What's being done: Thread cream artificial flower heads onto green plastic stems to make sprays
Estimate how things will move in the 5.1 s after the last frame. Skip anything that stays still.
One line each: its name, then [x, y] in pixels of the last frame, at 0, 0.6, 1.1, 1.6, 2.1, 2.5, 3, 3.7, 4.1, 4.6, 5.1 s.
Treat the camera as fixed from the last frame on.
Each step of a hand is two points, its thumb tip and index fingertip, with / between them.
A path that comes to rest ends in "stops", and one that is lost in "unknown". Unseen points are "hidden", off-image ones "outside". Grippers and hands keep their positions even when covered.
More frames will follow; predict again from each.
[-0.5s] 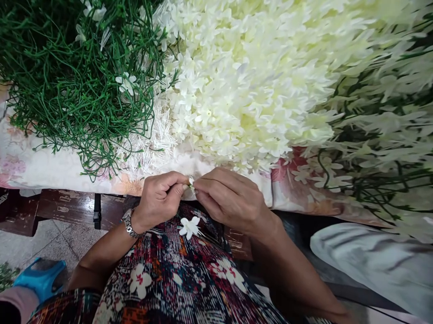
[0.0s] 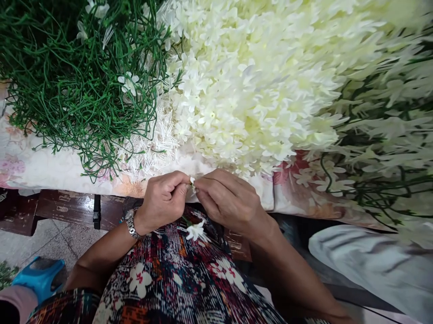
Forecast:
green stem sprig with cream flowers: [191, 203] [200, 208] [192, 208] [193, 204] [190, 209] [189, 207] [188, 205] [188, 211] [186, 206] [187, 201] [185, 198]
left hand: [185, 186]/[191, 192] [191, 195]/[191, 201] [189, 200]/[192, 205] [187, 202]/[188, 211] [188, 202]/[190, 207] [187, 199]/[189, 205] [187, 196]/[188, 203] [175, 201]/[175, 199] [178, 202]/[183, 205] [176, 200]/[183, 203] [175, 197]/[177, 209]
right hand: [202, 190]/[195, 191] [208, 201]/[202, 197] [205, 202]/[199, 200] [202, 205]/[198, 205] [200, 204]/[196, 204] [197, 203]/[194, 203] [196, 200]/[192, 200] [213, 217]/[212, 208] [198, 211]/[193, 206] [197, 201]/[194, 205] [193, 199]/[190, 202]

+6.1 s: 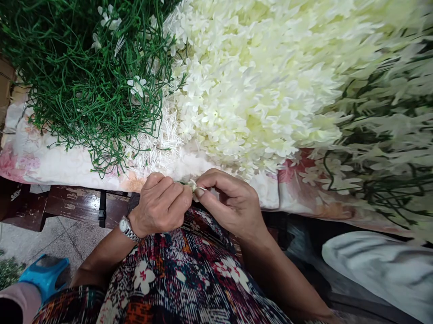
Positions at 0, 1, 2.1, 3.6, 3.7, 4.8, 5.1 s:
green stem sprig with cream flowers: [191, 187] [185, 193] [191, 192] [184, 186] [185, 185] [174, 176] [176, 176]
left hand: [185, 196]/[191, 192] [168, 180]/[172, 182] [185, 197]/[190, 199] [182, 191]/[186, 191] [183, 190]/[186, 191] [175, 177]/[177, 186] [175, 175]/[176, 184]
right hand: [200, 193]/[199, 197] [217, 194]/[215, 180] [202, 203]/[197, 200] [196, 197]/[192, 179] [197, 193]/[191, 182] [190, 189]/[184, 179] [187, 190]/[184, 178]

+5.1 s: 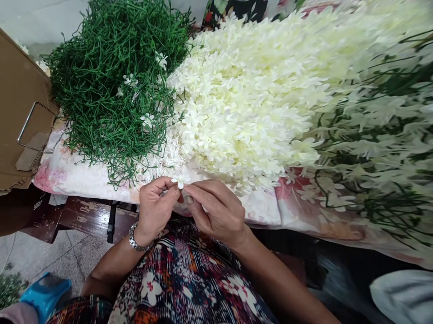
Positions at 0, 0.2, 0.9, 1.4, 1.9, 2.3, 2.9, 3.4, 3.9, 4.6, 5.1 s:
green stem sprig with cream flowers: [179, 187] [180, 186] [181, 187] [175, 181] [188, 195] [192, 198] [191, 200] [195, 193] [199, 197] [189, 206] [190, 205]
left hand: [179, 187]/[180, 195] [179, 187]/[179, 194] [178, 187]/[179, 193] [174, 186]/[172, 188] [179, 197]/[186, 197] [184, 199]/[187, 203] [182, 199]/[189, 207] [187, 197]/[194, 195] [177, 202]/[187, 195] [182, 198]/[187, 198] [184, 198]/[190, 198]
right hand: [190, 200]/[185, 188] [188, 200]/[183, 188] [192, 200]/[187, 198] [201, 199]/[195, 194] [201, 201]/[195, 196] [202, 199]/[196, 199] [200, 200]/[194, 201] [205, 196]/[199, 196] [210, 199]/[202, 197] [197, 203]/[194, 196] [196, 196]/[192, 197]

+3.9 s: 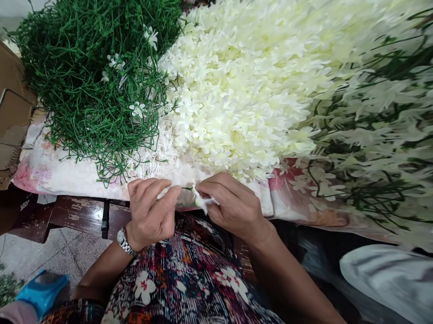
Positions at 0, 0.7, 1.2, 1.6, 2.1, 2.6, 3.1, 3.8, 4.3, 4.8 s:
green stem sprig with cream flowers: [194, 193] [183, 202] [184, 201] [198, 197] hidden hidden hidden hidden hidden hidden
left hand: [171, 199]/[181, 192] [176, 194]/[181, 194] [178, 194]/[184, 194] [180, 194]/[187, 177] [171, 182]/[172, 171] [162, 181]/[169, 173] [148, 184]/[153, 180] [158, 180]/[162, 177] [157, 178]/[161, 175] [181, 168]/[190, 157]
right hand: [205, 195]/[197, 193] [192, 199]/[188, 193] [190, 191]/[186, 193] [218, 189]/[210, 188] unknown

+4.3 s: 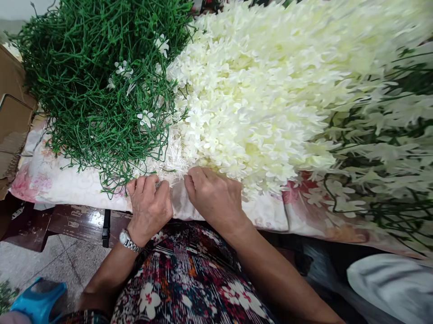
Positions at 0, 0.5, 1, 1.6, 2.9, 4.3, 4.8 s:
cream flower head: hidden hidden [207, 173] [184, 188] [202, 202] [194, 200] [194, 206]
thin white plastic stamen: hidden [203, 195] [208, 195] [202, 192] [205, 203] [201, 203] [198, 208]
left hand: [165, 190]/[168, 186] [192, 181]/[201, 169] [197, 177]/[199, 179] [180, 191]/[182, 196] [195, 210]/[203, 210] [194, 202]/[188, 198] [194, 207]/[190, 204]
right hand: [195, 177]/[197, 183] [212, 197]/[215, 201] [220, 200]/[215, 199] [209, 196]/[207, 196] [211, 207]/[209, 207] [216, 209]/[210, 197] [205, 212]/[199, 209]

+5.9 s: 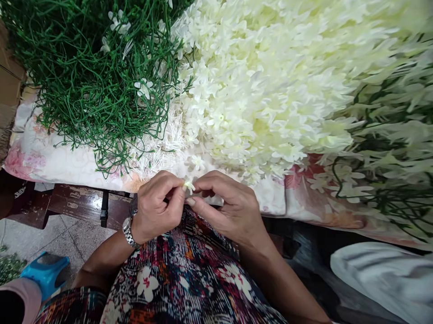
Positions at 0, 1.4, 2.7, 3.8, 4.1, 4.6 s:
cream flower head: [189, 185] [190, 188] [189, 190] [203, 184] [197, 185] [196, 185]
left hand: [182, 189]/[187, 190] [183, 192]/[189, 194] [184, 191]/[187, 190] [94, 159]/[100, 153] [102, 152]/[105, 154] [84, 149]/[90, 149]
right hand: [193, 198]/[193, 196] [199, 197]/[194, 195] [197, 197]/[192, 191] [208, 186]/[205, 185] [204, 187]/[199, 187] [202, 187]/[199, 187]

